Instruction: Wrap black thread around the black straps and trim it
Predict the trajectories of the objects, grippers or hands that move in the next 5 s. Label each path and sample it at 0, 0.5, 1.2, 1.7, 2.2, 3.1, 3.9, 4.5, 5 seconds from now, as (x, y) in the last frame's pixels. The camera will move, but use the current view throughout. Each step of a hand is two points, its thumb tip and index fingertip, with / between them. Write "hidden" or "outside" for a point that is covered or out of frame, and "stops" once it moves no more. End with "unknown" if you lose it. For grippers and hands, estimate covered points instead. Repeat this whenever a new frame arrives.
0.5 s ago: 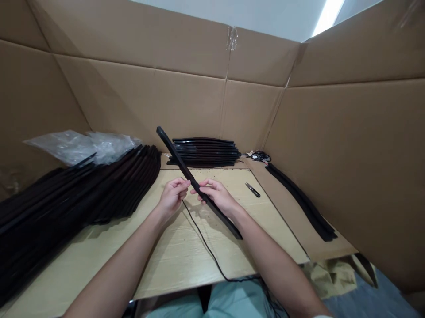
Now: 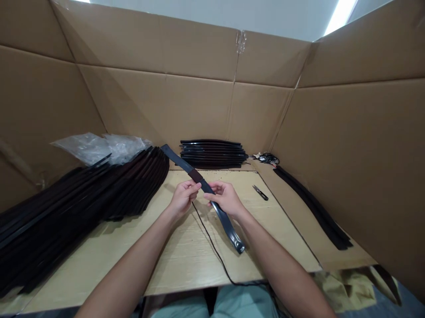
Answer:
right hand: (202, 195)/(206, 188) (221, 189)/(226, 167) (224, 186)/(226, 169) (229, 184)/(229, 171) (221, 196)/(226, 174) (215, 192)/(224, 176) (214, 195)/(222, 178) (252, 200)/(257, 204) (271, 208)/(270, 209)

